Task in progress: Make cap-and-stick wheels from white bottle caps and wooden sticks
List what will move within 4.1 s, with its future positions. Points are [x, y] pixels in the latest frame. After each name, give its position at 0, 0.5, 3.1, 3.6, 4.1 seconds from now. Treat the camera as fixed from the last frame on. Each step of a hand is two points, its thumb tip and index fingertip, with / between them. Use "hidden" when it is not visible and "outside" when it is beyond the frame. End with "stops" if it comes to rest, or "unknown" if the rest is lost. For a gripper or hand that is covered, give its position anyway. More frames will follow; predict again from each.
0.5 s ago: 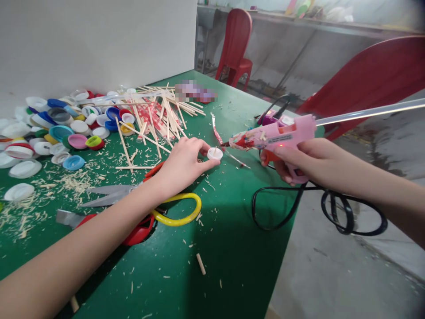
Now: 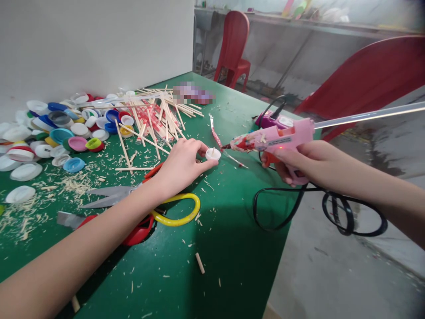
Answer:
pink hot glue gun: [279, 141] [284, 141] [211, 119] hidden hidden
white bottle cap wheel: [213, 154] [213, 155] outside outside outside
left hand: [216, 161]/[209, 159] [216, 160]/[210, 159] outside outside outside

